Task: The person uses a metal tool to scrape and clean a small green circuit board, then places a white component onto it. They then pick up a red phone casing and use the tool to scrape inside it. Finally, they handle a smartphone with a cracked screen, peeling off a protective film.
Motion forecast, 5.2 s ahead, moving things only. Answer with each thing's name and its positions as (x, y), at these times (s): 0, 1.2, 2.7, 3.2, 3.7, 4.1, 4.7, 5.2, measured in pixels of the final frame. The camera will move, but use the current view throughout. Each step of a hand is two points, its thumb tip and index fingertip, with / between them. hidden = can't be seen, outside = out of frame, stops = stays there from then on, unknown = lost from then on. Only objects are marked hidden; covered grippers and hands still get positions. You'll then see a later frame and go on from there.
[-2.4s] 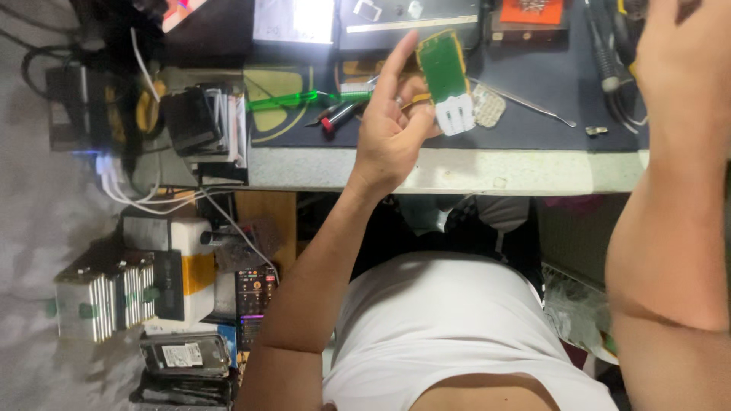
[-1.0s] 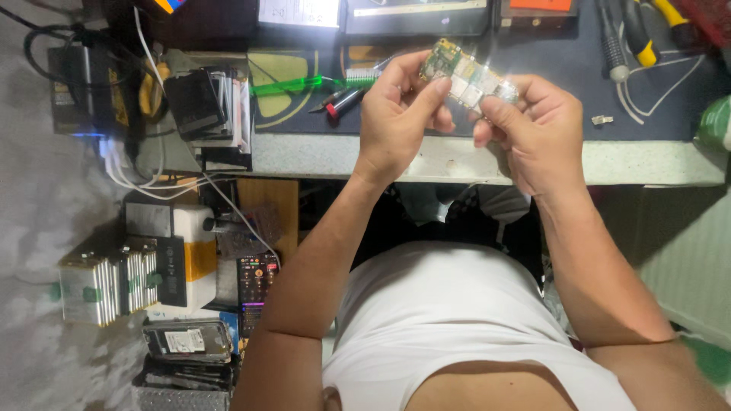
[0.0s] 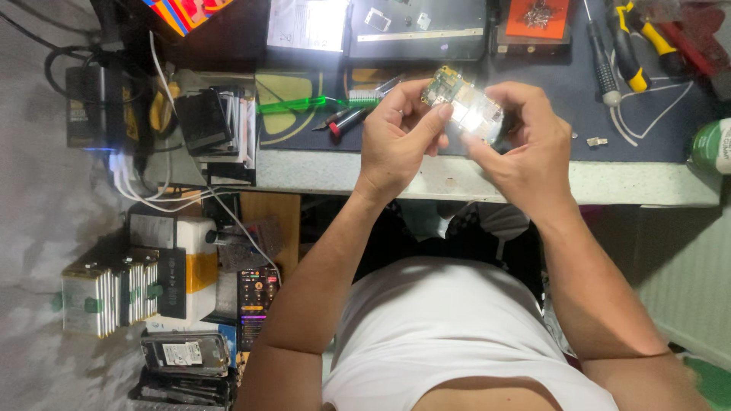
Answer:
small green circuit board: (464, 104) (469, 106) (480, 116) (474, 118) (477, 119) (473, 115) (459, 121) (453, 141)
thin metal scraping tool: (576, 130) (576, 130) (576, 130) (576, 130) (576, 130) (576, 130) (576, 130) (520, 114)
left hand: (447, 109)/(446, 84) (445, 108)/(444, 84) (458, 125)/(457, 73) (460, 127)/(459, 76) (462, 128)/(461, 76) (457, 124)/(455, 74) (444, 134)/(435, 88) (436, 162)/(418, 119)
right hand: (467, 133)/(493, 95) (463, 134)/(495, 99) (484, 120)/(493, 101) (484, 123)/(481, 97) (484, 123)/(481, 98) (481, 121)/(476, 97) (519, 109)/(531, 90) (537, 126)/(542, 126)

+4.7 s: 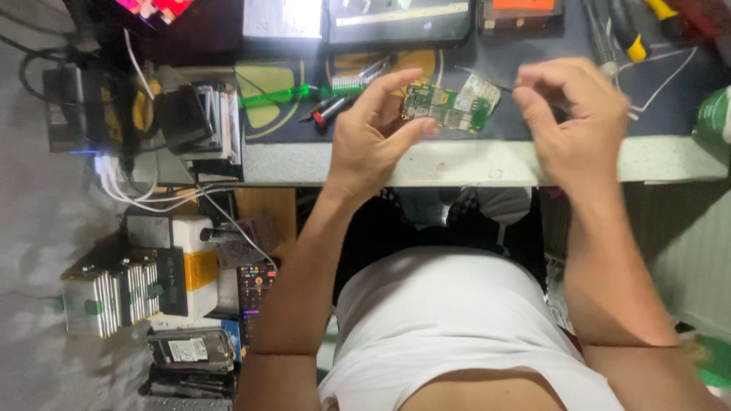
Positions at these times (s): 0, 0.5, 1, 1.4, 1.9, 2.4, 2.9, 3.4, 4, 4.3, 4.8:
small green circuit board: (447, 108) (442, 130) (441, 128) stops
thin metal scraping tool: (505, 88) (512, 98) (522, 143) (485, 143) (468, 151) (466, 156) (507, 120) (501, 136) (467, 163) stops
left hand: (431, 123)/(420, 75) (426, 152)/(404, 109) (427, 155)/(403, 110) (425, 150)/(403, 107) stops
right hand: (508, 94)/(519, 72) (530, 110)/(536, 110) (495, 134)/(497, 130) (456, 132)/(452, 126) (443, 140)/(442, 128) (445, 141)/(446, 131) (475, 115)/(478, 116) (457, 125)/(464, 128) (441, 140)/(449, 134) (446, 137)/(453, 132) (452, 137)/(457, 136)

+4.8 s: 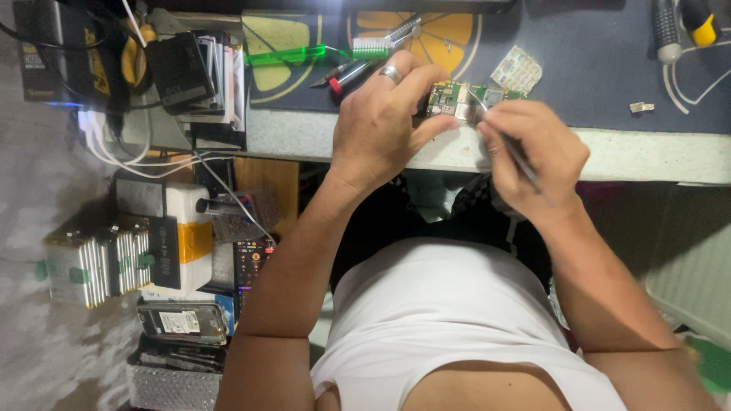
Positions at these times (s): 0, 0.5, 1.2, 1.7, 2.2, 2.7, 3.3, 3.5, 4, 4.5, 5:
small green circuit board: (475, 103) (471, 101) (475, 102) (478, 96) (482, 99) (481, 100) (481, 102) (484, 101) (484, 96) (463, 87) (467, 84)
thin metal scraping tool: (513, 148) (560, 116) (575, 130) (545, 164) (534, 160) (571, 149) (596, 142) (602, 140) (595, 141) (590, 141) (581, 95)
left hand: (458, 125)/(439, 78) (450, 121)/(438, 77) (447, 118)/(447, 71) (440, 112)/(448, 62) (438, 114)/(450, 72) (436, 115)/(448, 75) (436, 115)/(450, 78) (439, 115)/(451, 77) (445, 116)/(449, 74) (429, 72)/(415, 91) (428, 69)/(415, 84)
right hand: (494, 117)/(501, 116) (514, 100)/(523, 107) (536, 113)/(543, 112) (506, 139)/(509, 133) (503, 138)/(508, 130) (535, 125)/(541, 129) (564, 118)/(568, 115) (570, 116)/(575, 113) (561, 117)/(569, 113) (558, 121)/(565, 113) (579, 81)/(556, 94)

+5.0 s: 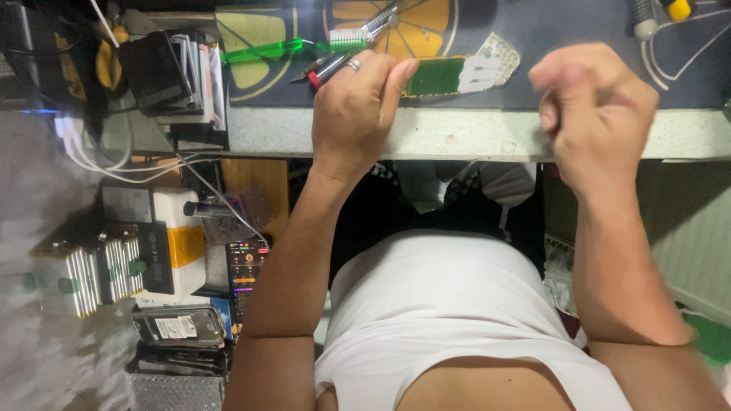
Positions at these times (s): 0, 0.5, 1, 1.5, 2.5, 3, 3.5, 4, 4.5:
small green circuit board: (452, 75) (452, 81) (453, 77) (423, 84) (425, 102) (417, 105) (412, 116) (416, 110) (391, 82)
thin metal scraping tool: (568, 80) (524, 61) (520, 57) (544, 41) (549, 71) stops
red phone casing: hidden hidden hidden hidden hidden outside (452, 81) (462, 82) (459, 99)
left hand: (411, 62)/(399, 78) (416, 69)/(401, 87) (405, 63)/(398, 84) (385, 50)/(378, 58) (444, 133)/(437, 90) (444, 130)/(432, 92) (435, 132)/(435, 103) (436, 132)/(437, 106) (416, 88)/(401, 61)
right hand: (565, 66)/(543, 80) (487, 71)/(489, 67) (486, 75)/(489, 61) (549, 56)/(541, 32) unknown

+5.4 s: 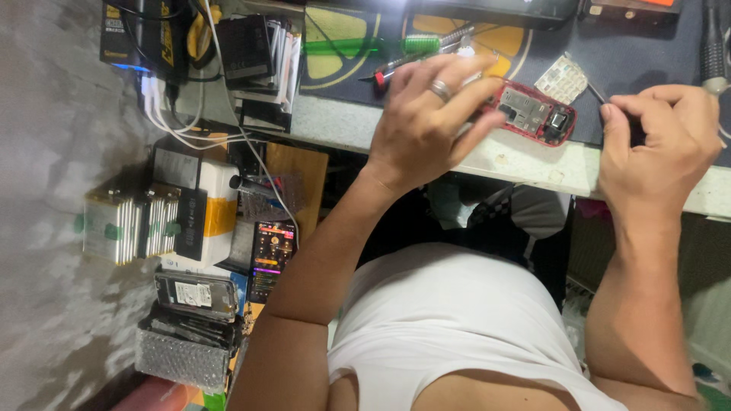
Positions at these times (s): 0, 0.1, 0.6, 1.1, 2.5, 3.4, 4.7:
thin metal scraping tool: (605, 102) (606, 99) (682, 121) (682, 128) (662, 133) (661, 111) (568, 196)
left hand: (496, 116)/(493, 83) (505, 137)/(502, 90) (506, 139)/(508, 104) (495, 141)/(502, 97) (505, 155)/(517, 125) (499, 145)/(516, 122) (500, 146)/(516, 120)
right hand: (619, 129)/(622, 119) (621, 131)/(624, 123) (642, 133)/(647, 121) (660, 126)/(677, 128) (637, 122)/(643, 128) (622, 110)/(629, 111) (555, 177)/(569, 182)

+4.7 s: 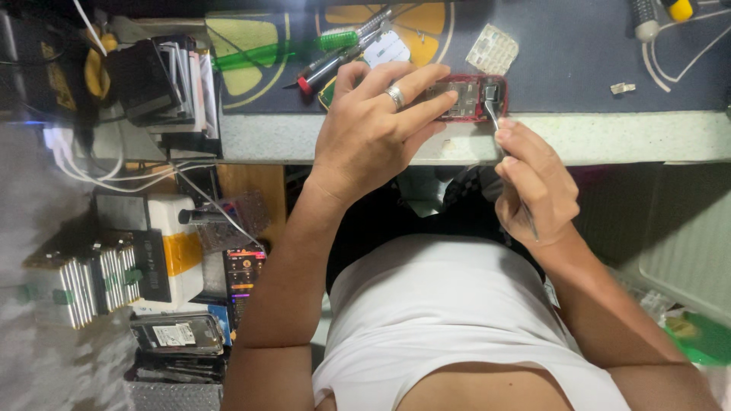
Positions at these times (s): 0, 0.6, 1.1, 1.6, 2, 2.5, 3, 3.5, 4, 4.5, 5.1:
thin metal scraping tool: (514, 171) (571, 83) (537, 153) (520, 155) (588, 96) (611, 117) (606, 112) (605, 108) (574, 107) (513, 173) (500, 172)
right hand: (501, 152)/(513, 156) (538, 89)/(540, 94) (532, 134)/(518, 124) (520, 150)/(523, 148) (579, 109)/(626, 64) (576, 114)/(571, 112) (555, 101)/(558, 99) (548, 99)/(552, 96) (530, 103)/(533, 101) (497, 142)/(503, 138) (479, 149)/(494, 145)

